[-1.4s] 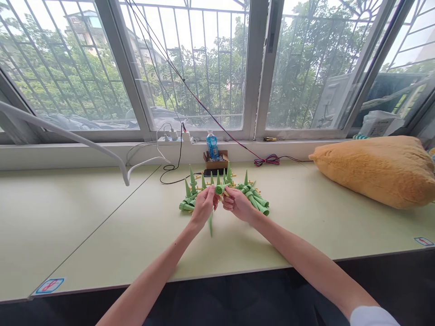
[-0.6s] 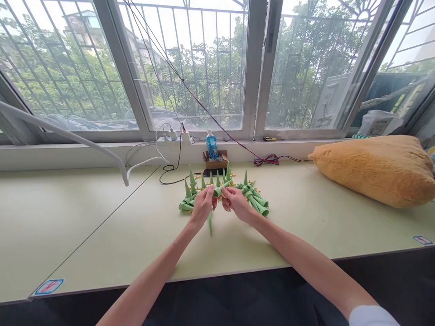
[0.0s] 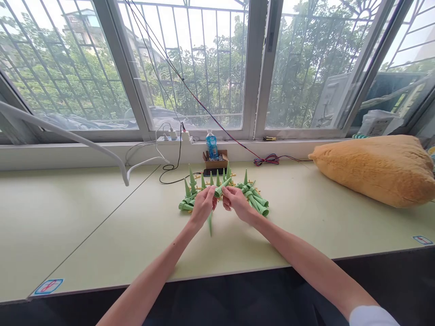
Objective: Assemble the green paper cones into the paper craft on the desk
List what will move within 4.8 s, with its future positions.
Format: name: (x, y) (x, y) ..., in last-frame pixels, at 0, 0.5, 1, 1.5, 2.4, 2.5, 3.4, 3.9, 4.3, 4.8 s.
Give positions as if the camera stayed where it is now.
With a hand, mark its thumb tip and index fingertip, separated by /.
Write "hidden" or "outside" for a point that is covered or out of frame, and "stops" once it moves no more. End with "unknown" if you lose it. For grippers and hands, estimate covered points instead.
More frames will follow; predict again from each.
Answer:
right hand: (222, 187)/(226, 197) (222, 187)/(224, 198) (221, 188)/(224, 199) (221, 188)/(224, 199) (221, 189)/(223, 200) (222, 189)/(223, 199) (218, 192)/(223, 195) (216, 195)/(223, 196) stops

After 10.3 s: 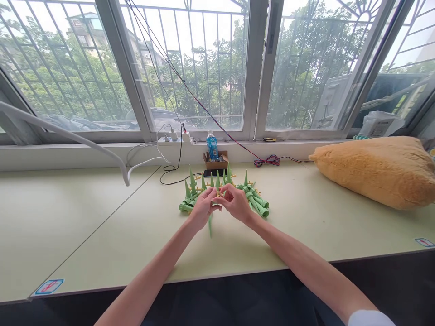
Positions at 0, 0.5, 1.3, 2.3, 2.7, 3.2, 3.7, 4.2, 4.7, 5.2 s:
green paper cone: (217, 186) (218, 186) (223, 191) (225, 195) (224, 205) stops
small yellow paper piece: hidden hidden hidden hidden hidden (193, 216) (197, 208) (200, 201) (212, 195) (225, 188)
left hand: (219, 188)/(221, 194) (219, 189)/(219, 197) (227, 195)/(226, 199) (230, 205)/(221, 209) (223, 192)/(219, 201) (238, 218)/(227, 225) (198, 214)/(192, 215) (196, 207)/(197, 211) (222, 190)/(221, 189) (226, 195)/(224, 189)
right hand: (214, 198)/(221, 196) (215, 200)/(220, 202) (225, 187)/(227, 193) (228, 184)/(233, 196) (228, 184)/(232, 197) (227, 185)/(230, 197) (226, 186)/(231, 198) (226, 185)/(230, 197) (232, 183)/(225, 189) (225, 188)/(226, 197)

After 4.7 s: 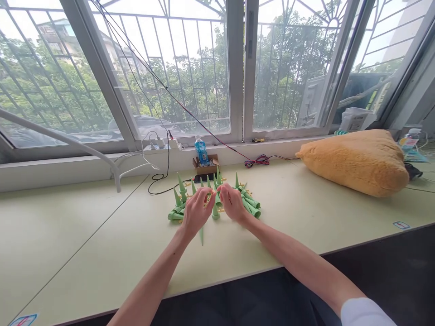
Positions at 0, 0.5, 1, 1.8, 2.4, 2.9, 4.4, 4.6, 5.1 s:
green paper cone: (215, 212) (215, 212) (215, 212) (215, 204) (207, 196) (199, 195) stops
small yellow paper piece: (205, 200) (217, 192) (221, 190) hidden hidden hidden hidden hidden hidden
left hand: (215, 194)/(213, 193) (219, 198)/(217, 193) (219, 197)/(213, 187) (222, 205)/(223, 207) (218, 195)/(218, 199) (210, 190)/(210, 193) stops
right hand: (224, 186)/(218, 193) (218, 192)/(219, 200) (225, 187)/(223, 194) (222, 190)/(221, 196) (222, 189)/(221, 196) (221, 191)/(222, 198) (219, 193)/(219, 199) stops

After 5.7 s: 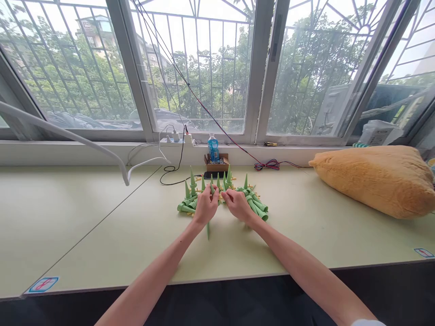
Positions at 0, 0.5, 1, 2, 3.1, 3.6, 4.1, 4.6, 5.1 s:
right hand: (223, 193)/(230, 203) (220, 197)/(222, 200) (220, 197)/(227, 204) (221, 199)/(222, 202) (219, 203)/(227, 207) stops

